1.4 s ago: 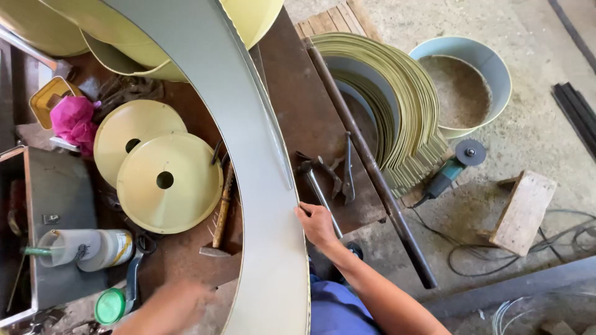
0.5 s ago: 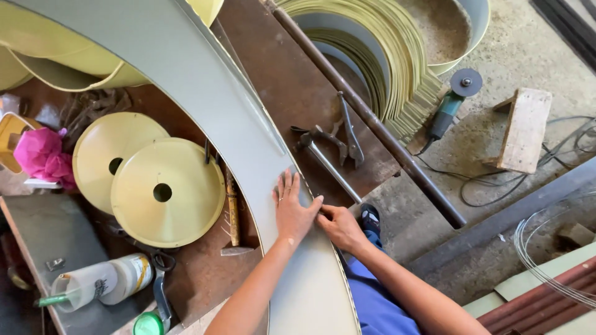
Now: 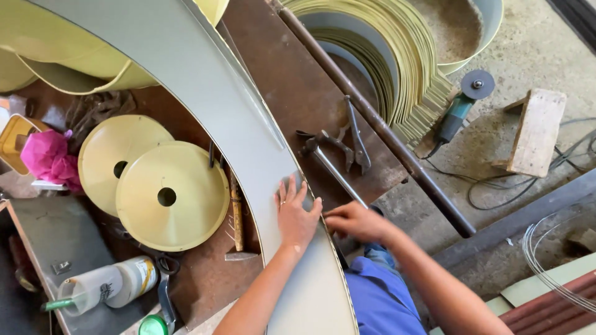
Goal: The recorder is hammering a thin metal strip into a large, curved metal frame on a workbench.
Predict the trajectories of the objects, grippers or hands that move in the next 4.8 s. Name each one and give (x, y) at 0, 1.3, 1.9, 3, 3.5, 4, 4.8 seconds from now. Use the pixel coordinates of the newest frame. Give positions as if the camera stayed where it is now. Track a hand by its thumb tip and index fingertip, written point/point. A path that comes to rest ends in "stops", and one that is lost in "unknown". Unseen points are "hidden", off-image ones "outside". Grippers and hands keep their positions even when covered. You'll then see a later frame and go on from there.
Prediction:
steel ball-peen hammer: (332, 170) (319, 181) (307, 180) (312, 180) (298, 179) (324, 172) (305, 183)
large curved gray sheet-metal frame: (256, 154) (259, 164) (261, 165) stops
left hand: (319, 201)/(303, 184) (320, 202)/(310, 186) (319, 200)/(309, 186) (320, 213)/(310, 193) (322, 216)/(309, 194) (322, 215)/(308, 195) (319, 211)/(314, 196)
right hand: (328, 222)/(324, 222) (328, 177)/(331, 194) (317, 176)/(328, 185) (320, 176)/(334, 185) (315, 169)/(326, 174) (330, 165)/(339, 177) (321, 181)/(331, 185)

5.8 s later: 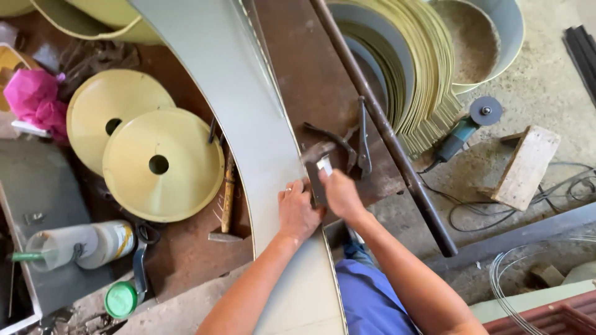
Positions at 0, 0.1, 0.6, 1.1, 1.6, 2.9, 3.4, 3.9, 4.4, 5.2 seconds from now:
steel ball-peen hammer: (328, 174) (331, 166) (330, 165) (353, 164) (324, 168) (330, 166) (332, 164) (342, 163) (327, 171) (357, 164)
left hand: (322, 206)/(313, 186) (320, 206)/(316, 189) (320, 203)/(312, 184) (320, 202)/(311, 185) (320, 194)/(311, 179) (323, 213)/(317, 195) (319, 208)/(310, 185) (320, 208)/(311, 185) (319, 201)/(308, 174) (322, 210)/(312, 187)
right hand: (324, 171)/(328, 179) (331, 162)/(332, 176) (325, 161)/(333, 169) (355, 159)/(348, 178) (319, 164)/(330, 175) (327, 162)/(331, 175) (326, 159)/(334, 169) (336, 155)/(341, 169) (320, 169)/(332, 175) (357, 155)/(348, 174)

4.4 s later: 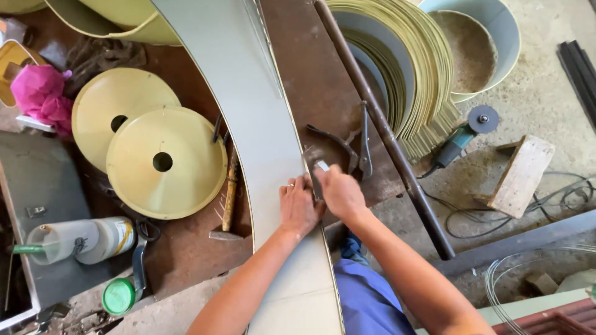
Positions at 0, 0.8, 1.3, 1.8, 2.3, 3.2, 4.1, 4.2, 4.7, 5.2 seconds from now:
steel ball-peen hammer: (326, 174) (355, 167) (323, 173) (347, 168) (323, 176) (353, 166) (331, 170) (321, 175) (330, 166) (332, 174)
left hand: (318, 204)/(308, 178) (321, 213)/(311, 190) (323, 212)/(313, 191) (319, 209)/(310, 187) (321, 206)/(308, 184) (323, 217)/(308, 188) (319, 212)/(308, 187) (321, 212)/(311, 187) (318, 214)/(308, 189) (320, 207)/(312, 184)
right hand: (319, 172)/(331, 179) (355, 159)/(347, 177) (317, 169)/(328, 178) (345, 160)/(343, 180) (316, 172)/(328, 182) (353, 162)/(346, 176) (326, 168)/(332, 183) (314, 172)/(326, 183) (323, 161)/(329, 174) (325, 169)/(330, 185)

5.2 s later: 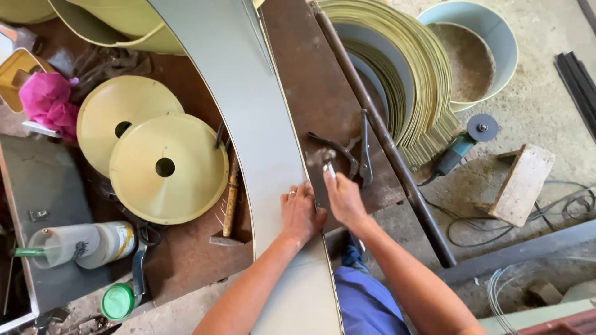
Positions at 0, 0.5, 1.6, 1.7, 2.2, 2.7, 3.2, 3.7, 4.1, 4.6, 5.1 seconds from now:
steel ball-peen hammer: (333, 179) (332, 175) (324, 176) (329, 169) (327, 182) (354, 173) (321, 180) (330, 173) (322, 180) (335, 181) (327, 185)
left hand: (321, 211)/(313, 188) (321, 212)/(310, 188) (319, 215)/(310, 195) (318, 214)/(307, 190) (317, 213)/(311, 194) (315, 207)/(305, 188) (317, 210)/(313, 201) (315, 210)/(311, 201) (315, 207)/(312, 202) (313, 207)/(309, 201) (314, 206)/(312, 193)
right hand: (327, 174)/(331, 189) (327, 170)/(329, 182) (319, 171)/(327, 184) (325, 165)/(330, 181) (323, 175)/(330, 191) (357, 163)/(347, 183) (316, 174)/(325, 188) (327, 167)/(330, 180) (316, 173)/(324, 185) (332, 176)/(333, 194) (323, 179)/(329, 191)

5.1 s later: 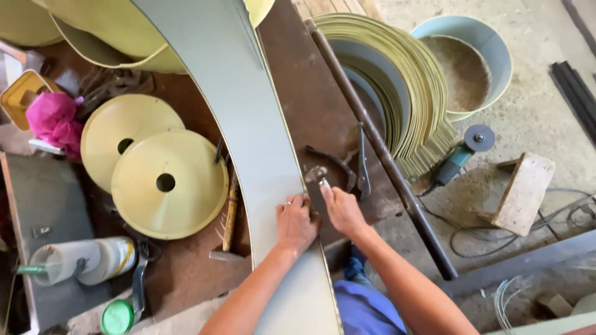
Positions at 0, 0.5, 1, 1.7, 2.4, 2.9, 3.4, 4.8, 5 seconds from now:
steel ball-peen hammer: (329, 193) (355, 181) (323, 189) (340, 183) (324, 181) (342, 183) (333, 178) (323, 191) (332, 176)
left hand: (316, 214)/(314, 201) (318, 224)/(308, 201) (320, 220)/(314, 207) (315, 217)/(305, 194) (317, 214)/(308, 193) (318, 226)/(304, 196) (316, 223)/(303, 198) stops
right hand: (324, 187)/(331, 199) (361, 170)/(350, 192) (317, 182)/(328, 196) (339, 173)/(337, 193) (317, 175)/(326, 188) (341, 174)/(338, 194) (329, 172)/(330, 190) (315, 186)/(325, 195) (326, 172)/(329, 189)

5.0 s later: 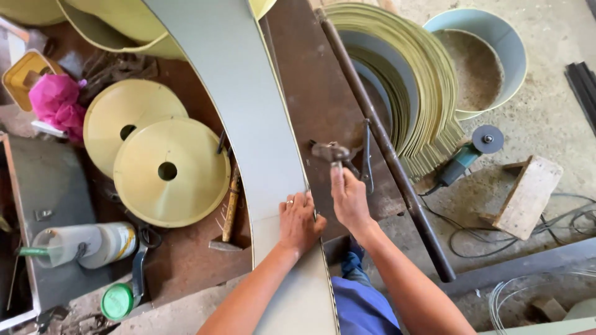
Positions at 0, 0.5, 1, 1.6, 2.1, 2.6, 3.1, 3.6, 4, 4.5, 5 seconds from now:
steel ball-peen hammer: (338, 176) (328, 188) (343, 179) (337, 194) (342, 205) (334, 193) (338, 174) (328, 187) (341, 182) (335, 188) (369, 183)
right hand: (333, 171)/(335, 189) (326, 179)/(328, 199) (343, 173)/(338, 194) (335, 190)/(336, 203) (336, 208)/(344, 212) (336, 191)/(333, 212) (332, 178)/(335, 193) (334, 182)/(337, 199) (340, 185)/(339, 207) (334, 187)/(339, 201) (375, 176)/(362, 197)

